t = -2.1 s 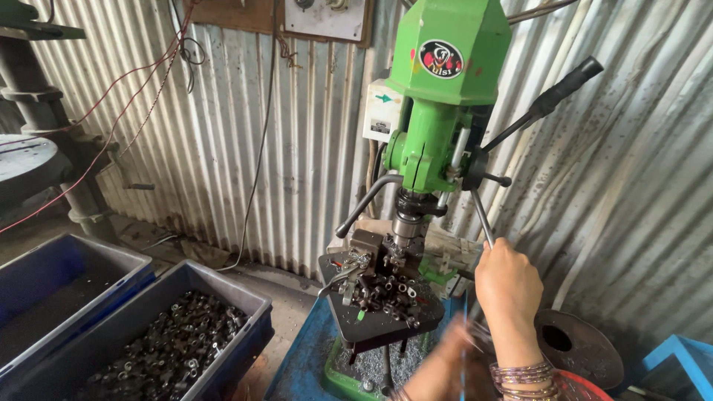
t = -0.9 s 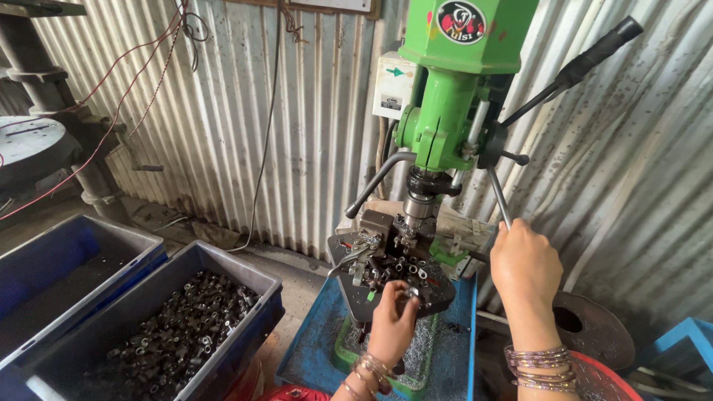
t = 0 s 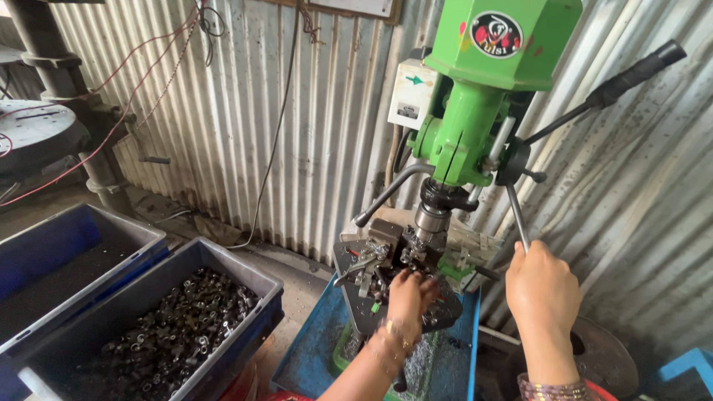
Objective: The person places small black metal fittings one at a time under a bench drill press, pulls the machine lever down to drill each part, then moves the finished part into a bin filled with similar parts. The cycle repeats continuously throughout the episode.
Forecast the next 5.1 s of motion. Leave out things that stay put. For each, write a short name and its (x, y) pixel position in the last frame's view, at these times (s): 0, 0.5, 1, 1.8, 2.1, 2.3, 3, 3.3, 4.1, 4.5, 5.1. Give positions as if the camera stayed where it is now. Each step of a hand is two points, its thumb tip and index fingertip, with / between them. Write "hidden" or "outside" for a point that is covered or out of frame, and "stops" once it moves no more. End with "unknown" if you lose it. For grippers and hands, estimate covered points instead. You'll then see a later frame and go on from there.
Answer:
three-spoke drill press feed lever: (514, 164) (515, 167) (518, 170) (527, 170) stops
metal toggle clamp handle: (351, 272) (356, 235) stops
left hand: (419, 269)/(414, 262) (384, 221)/(371, 215) (383, 228)/(383, 225) stops
right hand: (517, 245)/(527, 266) (521, 251)/(531, 271) stops

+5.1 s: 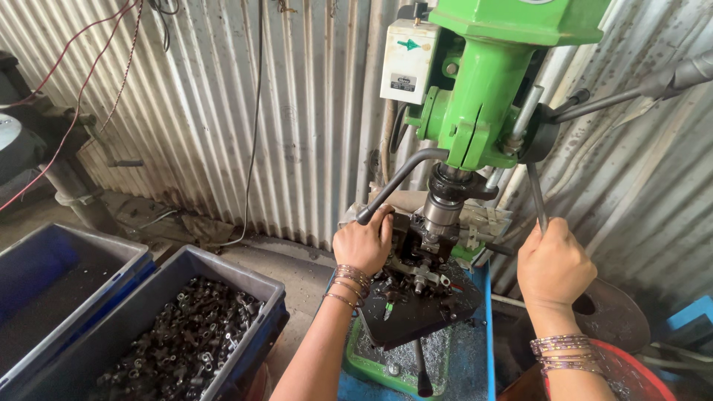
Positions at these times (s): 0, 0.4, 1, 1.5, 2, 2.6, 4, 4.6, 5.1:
three-spoke drill press feed lever: (540, 136) (540, 138) (544, 140) (537, 139) (519, 133) (515, 130) (518, 130) (521, 132) (521, 135)
metal toggle clamp handle: (354, 216) (354, 217) (355, 218) (355, 218) (358, 227) (353, 263) (353, 263) (353, 263) (348, 237)
small black metal fitting: hidden hidden hidden hidden (427, 241) (433, 270) hidden hidden hidden
left hand: (388, 216)/(388, 210) (389, 218)/(389, 211) (391, 219)/(392, 210) (391, 216)/(390, 210) (395, 251)/(377, 230) (419, 270)/(434, 263) (411, 248)/(422, 244) (421, 261)/(416, 252) (367, 232)/(352, 218)
right hand: (538, 222)/(547, 240) (539, 222)/(547, 241) (542, 221)/(549, 239) (530, 210)/(537, 214) (530, 222)/(540, 241) (526, 218)/(534, 234) (527, 219)/(537, 237) (529, 222)/(538, 240) (529, 225)/(539, 244)

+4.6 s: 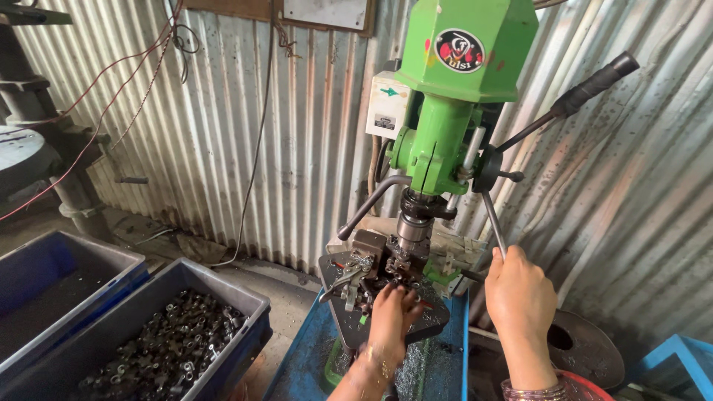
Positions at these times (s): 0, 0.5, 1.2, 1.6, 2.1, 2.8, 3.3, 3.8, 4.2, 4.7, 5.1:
three-spoke drill press feed lever: (488, 170) (488, 173) (504, 177) (505, 179) (505, 179) (498, 180) stops
metal toggle clamp handle: (336, 286) (333, 259) (339, 239) stops
left hand: (400, 286)/(397, 277) (351, 255)/(339, 242) (377, 239)/(368, 237) (376, 241)/(367, 239) (373, 241)/(366, 238) stops
right hand: (495, 250)/(505, 268) (495, 253)/(505, 271) (507, 258)/(517, 275) (509, 259)/(518, 278) (509, 259)/(518, 280) (502, 256)/(510, 273) stops

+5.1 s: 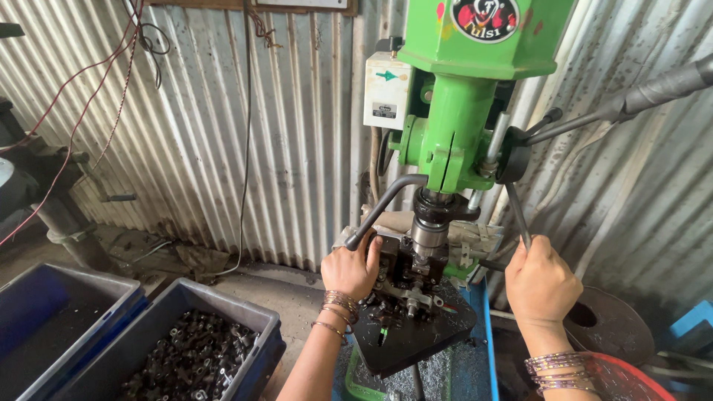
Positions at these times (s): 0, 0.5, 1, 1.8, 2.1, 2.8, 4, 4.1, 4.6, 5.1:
three-spoke drill press feed lever: (514, 157) (515, 157) (517, 160) (508, 153) (501, 149) (493, 149) (493, 147) (493, 147) (496, 146) (499, 147)
metal toggle clamp handle: (344, 241) (345, 241) (347, 239) (349, 263) (351, 288) (351, 288) (351, 288) (351, 288) (351, 288) (343, 264)
small black metal fitting: hidden hidden hidden (420, 261) (415, 266) (454, 292) hidden hidden hidden hidden
small black metal fitting: hidden hidden hidden hidden hidden hidden (428, 285) (408, 274) (410, 258) (412, 264)
left hand: (378, 239)/(372, 231) (378, 240)/(371, 231) (379, 240)/(372, 231) (371, 262)/(361, 252) (407, 268)/(408, 259) (436, 285)/(460, 281) (438, 287)/(435, 277) (416, 267)/(416, 262) (402, 256)/(408, 253) (362, 258)/(347, 240)

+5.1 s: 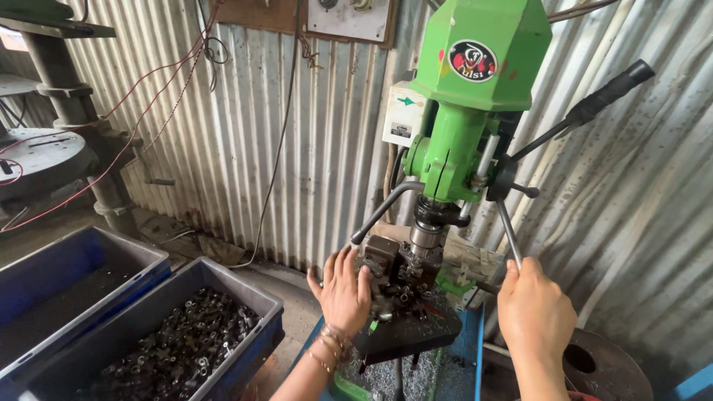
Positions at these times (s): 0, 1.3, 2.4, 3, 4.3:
three-spoke drill press feed lever: (502, 179) (517, 190) stops
metal toggle clamp handle: (345, 267) (349, 246) stops
left hand: (364, 267)/(353, 249) (386, 253)/(380, 241) stops
right hand: (511, 263)/(521, 280) (521, 273)/(530, 291) stops

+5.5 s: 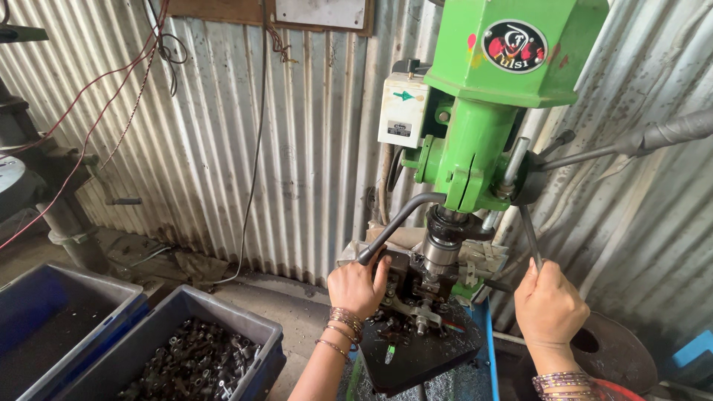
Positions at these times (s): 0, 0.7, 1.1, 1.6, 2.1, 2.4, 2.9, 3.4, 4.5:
three-spoke drill press feed lever: (529, 180) (528, 179) (518, 174) (510, 173) stops
metal toggle clamp handle: (351, 255) (350, 256) (352, 260) (353, 300) stops
small black metal fitting: hidden hidden (427, 278) (417, 278) (433, 321) hidden hidden hidden hidden
small black metal fitting: hidden hidden hidden hidden hidden hidden hidden (440, 312) (418, 285)
left hand: (387, 258)/(381, 246) (387, 258)/(377, 252) (381, 276)/(361, 252) (396, 269)/(417, 270) (400, 318)/(426, 300) (490, 345)/(499, 328) (423, 321)/(434, 304) (445, 323)/(436, 310) (412, 287)/(409, 282)
right hand: (533, 261)/(541, 278) (524, 255)/(535, 259) (540, 265)/(551, 272) (533, 260)/(541, 270) stops

